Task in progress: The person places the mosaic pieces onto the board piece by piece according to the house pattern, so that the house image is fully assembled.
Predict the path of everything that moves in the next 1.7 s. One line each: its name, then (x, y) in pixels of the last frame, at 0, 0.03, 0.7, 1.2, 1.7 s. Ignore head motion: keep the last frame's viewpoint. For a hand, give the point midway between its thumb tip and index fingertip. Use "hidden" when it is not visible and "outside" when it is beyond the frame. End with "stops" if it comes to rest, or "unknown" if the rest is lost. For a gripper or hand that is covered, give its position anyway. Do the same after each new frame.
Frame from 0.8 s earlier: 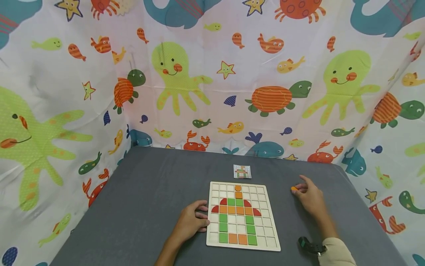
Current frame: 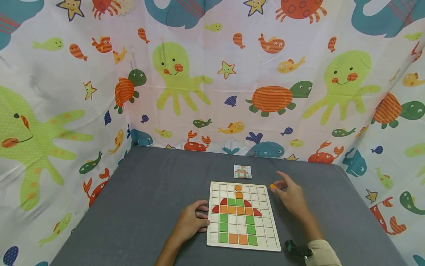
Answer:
round orange mosaic piece: (273, 187) (272, 187) (255, 186) (249, 190) (247, 189)
right hand: (276, 180) (275, 179) (257, 178) (251, 182) (248, 181)

